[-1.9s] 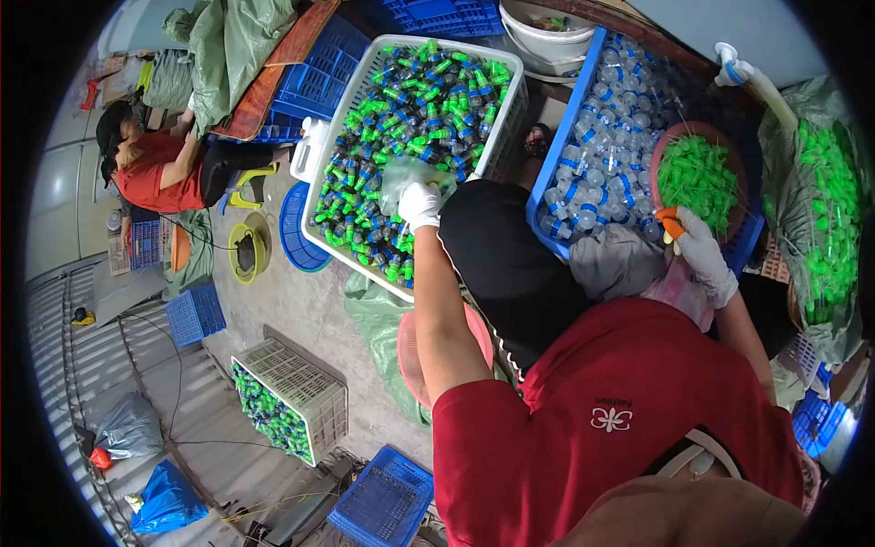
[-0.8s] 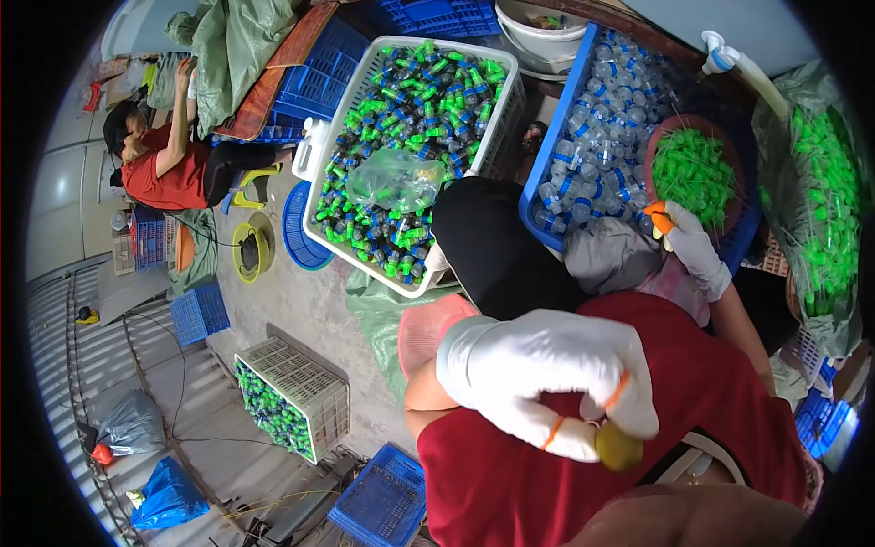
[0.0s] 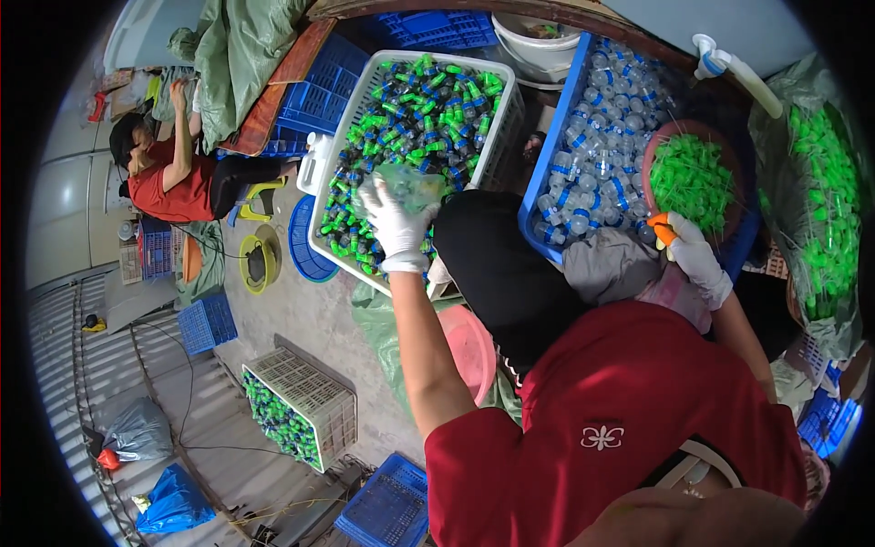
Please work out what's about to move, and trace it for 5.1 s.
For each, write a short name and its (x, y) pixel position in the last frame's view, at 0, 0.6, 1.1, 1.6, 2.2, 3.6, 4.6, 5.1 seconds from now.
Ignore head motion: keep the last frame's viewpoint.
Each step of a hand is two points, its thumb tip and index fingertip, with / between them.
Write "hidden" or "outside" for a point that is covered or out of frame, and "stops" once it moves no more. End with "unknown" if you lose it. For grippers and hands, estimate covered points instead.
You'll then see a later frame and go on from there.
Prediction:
clear plastic bag of fruit: (410, 187) (354, 179) (254, 143) (251, 106) stops
white tap lever with tube handle: (755, 85) (755, 85) (755, 85) (755, 85) (755, 85) (741, 94) (739, 94) (747, 86)
small bottle with blue label: hidden hidden hidden hidden hidden (669, 95) (669, 95) (679, 153)
green cap with thin stem: hidden hidden hidden hidden hidden (759, 138) (759, 139) (711, 157)
left hand: (417, 201)/(380, 176) (326, 183)/(332, 183) (236, 145)/(240, 150) (269, 107)/(239, 121) (572, 169)/(566, 148) (676, 113)/(669, 81) (676, 111)/(669, 80) (682, 169)/(686, 139)
right hand: (663, 233)/(650, 226) (655, 233)/(644, 227) (649, 245)/(641, 241) (648, 251)/(645, 247) (661, 177)/(661, 168) (754, 137)/(758, 117) (753, 138)/(757, 113) (709, 163)/(711, 138)

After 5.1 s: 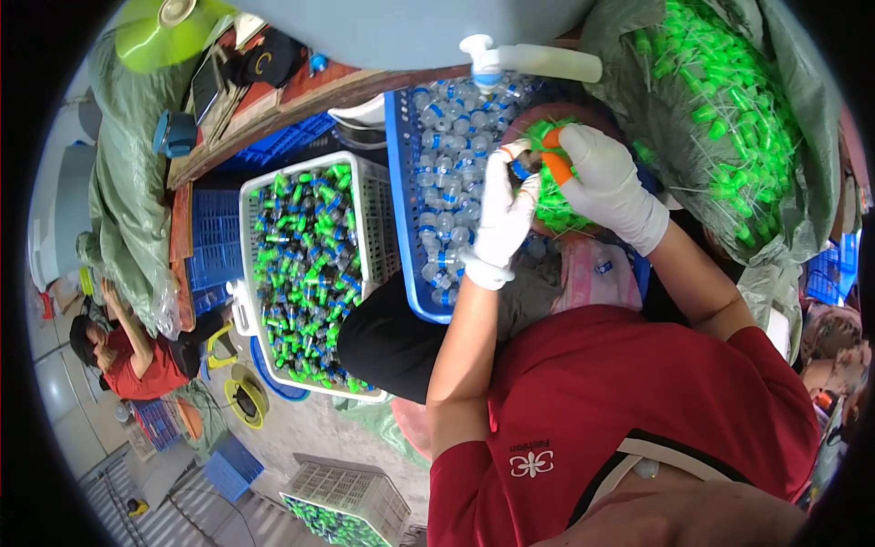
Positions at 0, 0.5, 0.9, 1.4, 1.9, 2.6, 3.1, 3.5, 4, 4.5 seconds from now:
small bottle with blue label: (525, 164) (552, 183) (547, 188) (539, 213) (387, 222) hidden hidden hidden hidden hidden
green cap with thin stem: (558, 150) (569, 167) (564, 179) (561, 208) (408, 210) hidden hidden hidden hidden hidden
small bottle with blue label: hidden hidden hidden hidden hidden (461, 189) (485, 114) (486, 113) (484, 113) (511, 150)
green cap with thin stem: hidden hidden hidden hidden hidden hidden (603, 100) (598, 106) (598, 105) (581, 139)
left hand: (536, 177)/(525, 145) (561, 187)/(555, 167) (548, 197)/(542, 172) (551, 224)/(545, 203) (410, 232)/(395, 215) (479, 187)/(466, 163) (499, 126)/(475, 91) (499, 126)/(479, 98) (499, 126)/(477, 97) (520, 163)/(507, 131)
right hand: (560, 157)/(548, 131) (572, 169)/(564, 149) (569, 181)/(557, 160) (563, 213)/(557, 194) (548, 178)/(542, 155) (568, 168)/(561, 149) (596, 103)/(588, 70) (592, 108)/(579, 81) (593, 106)/(580, 80) (575, 148)/(572, 118)

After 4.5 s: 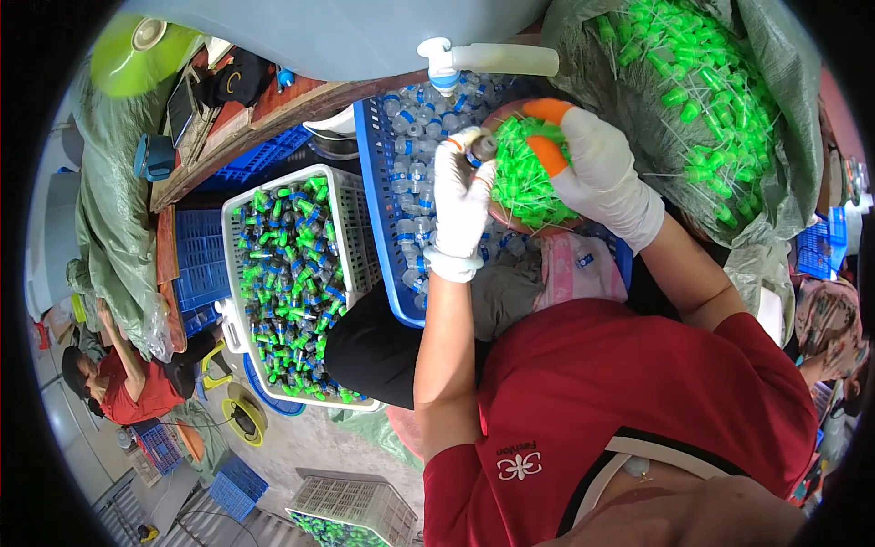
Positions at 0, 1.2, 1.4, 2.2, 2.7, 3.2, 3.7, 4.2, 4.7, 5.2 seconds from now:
small bottle with blue label: (480, 150) (526, 211) (524, 216) hidden hidden hidden hidden hidden hidden hidden
green cap with thin stem: (547, 133) (548, 200) (548, 207) hidden hidden hidden hidden hidden hidden hidden
small bottle with blue label: hidden hidden hidden hidden (438, 139) (449, 111) (450, 112) (450, 111) (475, 148) (516, 186)
green cap with thin stem: hidden hidden hidden hidden hidden (556, 93) (558, 99) (558, 98) (539, 136) (540, 167)
left hand: (490, 162)/(474, 132) (538, 218)/(528, 192) (533, 231)/(525, 202) (434, 195)/(428, 183) (441, 152)/(427, 133) (463, 120)/(443, 94) (465, 121)/(442, 96) (464, 118)/(443, 96) (485, 157)/(469, 129) (526, 193)/(520, 171)
right hand: (542, 143)/(536, 112) (545, 202)/(543, 194) (541, 214)/(544, 206) (518, 152)/(507, 136) (533, 159)/(525, 139) (548, 102)/(543, 71) (546, 107)/(536, 74) (546, 105)/(534, 74) (536, 139)/(536, 120) (539, 173)/(533, 154)

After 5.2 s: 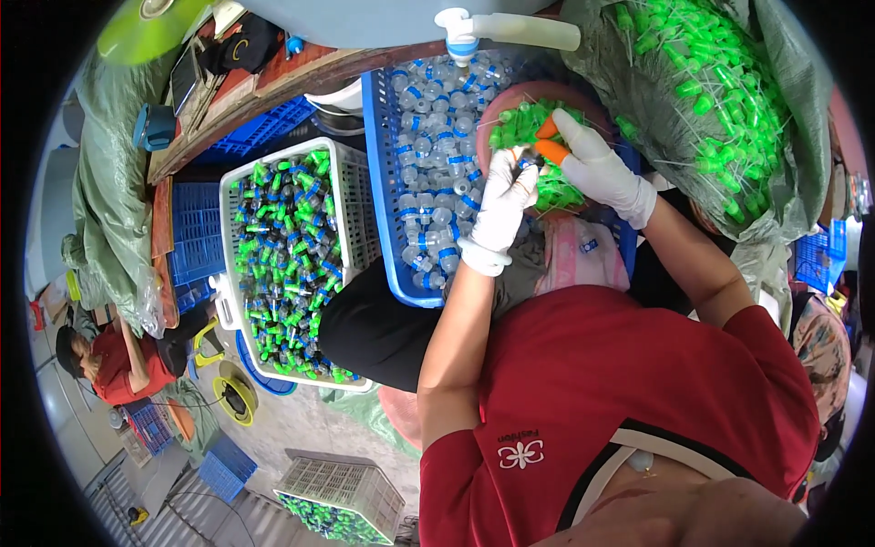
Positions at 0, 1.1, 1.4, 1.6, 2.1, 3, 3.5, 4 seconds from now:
small bottle with blue label: (525, 165) (525, 206) (501, 216) hidden hidden hidden hidden hidden
green cap with thin stem: (550, 148) (546, 198) (521, 206) hidden hidden hidden hidden hidden
left hand: (534, 173)/(529, 151) (533, 217)/(528, 195) (503, 225)/(500, 203) (379, 215)/(365, 199) (461, 173)/(453, 157) (481, 100)/(455, 71) (481, 101)/(456, 72) (478, 112)/(454, 82)
right hand: (549, 154)/(543, 135) (549, 208)/(543, 186) (535, 212)/(524, 197) (538, 152)/(530, 139) (558, 152)/(548, 138) (566, 83)/(559, 51) (567, 85)/(556, 51) (564, 90)/(562, 57)

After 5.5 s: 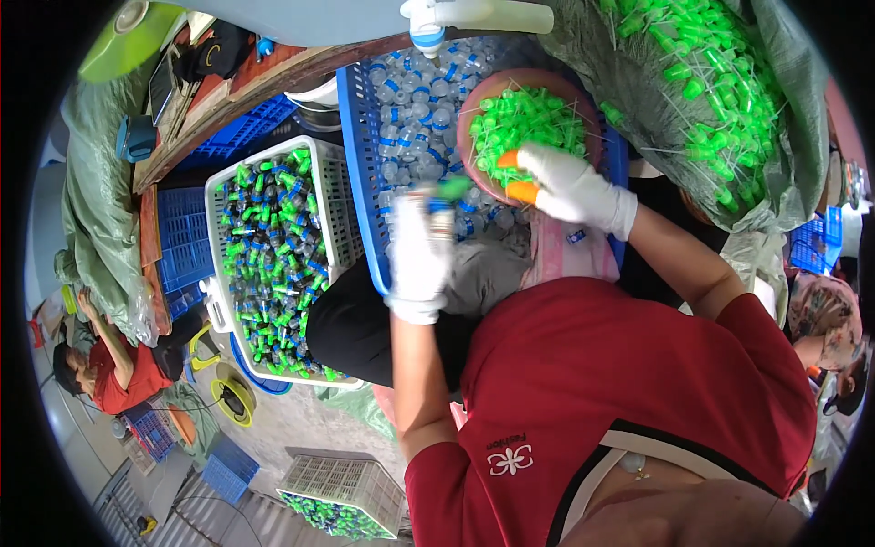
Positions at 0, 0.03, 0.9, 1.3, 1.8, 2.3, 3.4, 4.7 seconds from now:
small bottle with blue label: (432, 202) (393, 200) hidden hidden hidden hidden hidden hidden
green cap with thin stem: (454, 187) (412, 185) hidden hidden hidden hidden hidden hidden
small bottle with blue label: hidden hidden (430, 95) (435, 78) (436, 79) (436, 79) (506, 156) (505, 199)
green cap with thin stem: hidden hidden (539, 104) (553, 54) (551, 58) (553, 56) (530, 141) (528, 187)
left hand: (442, 209)/(433, 188) (407, 214)/(395, 195) (442, 115)/(420, 81) (452, 93)/(425, 63) (455, 95)/(427, 64) (453, 97)/(428, 67) (520, 171)/(514, 139) (516, 209)/(506, 185)
right hand: (520, 182)/(516, 166) (521, 174)/(517, 157) (534, 112)/(518, 90) (552, 56)/(538, 35) (551, 60)/(533, 37) (554, 62)/(538, 31) (538, 139)/(526, 125) (523, 203)/(520, 187)

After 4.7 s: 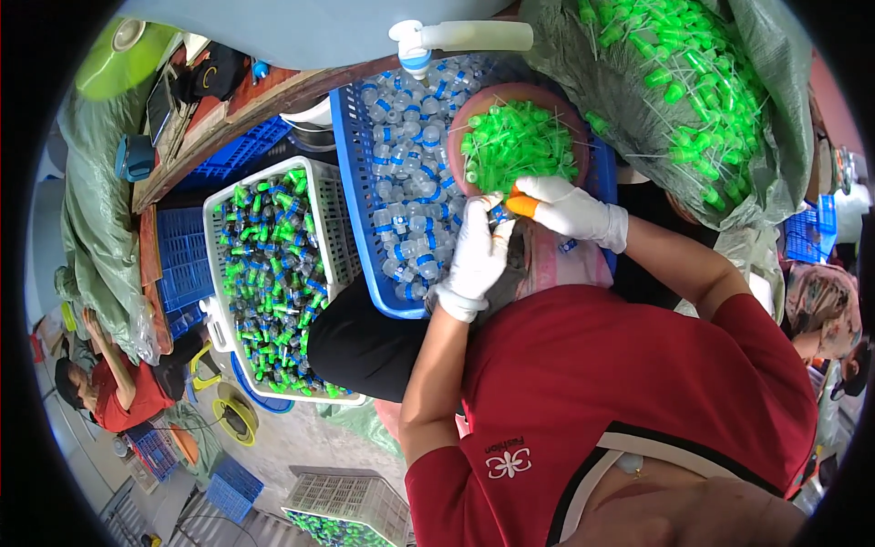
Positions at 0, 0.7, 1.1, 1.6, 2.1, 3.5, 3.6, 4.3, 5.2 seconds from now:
small bottle with blue label: hidden hidden (428, 120) (427, 94) (428, 98) (496, 176) (493, 181) (514, 201) (474, 221)
green cap with thin stem: hidden hidden hidden hidden hidden (521, 164) (520, 168) (533, 193) (498, 207)
left hand: (509, 222)/(498, 198) (445, 190)/(424, 175) (439, 133)/(419, 109) (446, 109)/(418, 80) (445, 106)/(421, 84) (505, 188)/(493, 163) (505, 193)/(495, 166) (518, 207)/(507, 180) (483, 231)/(470, 203)
right hand: (516, 215)/(512, 199) (513, 161)/(504, 140) (528, 140)/(518, 123) (529, 69)/(517, 52) (530, 69)/(511, 52) (521, 169)/(512, 158) (518, 177)/(510, 166) (523, 197)/(518, 179) (513, 229)/(509, 211)

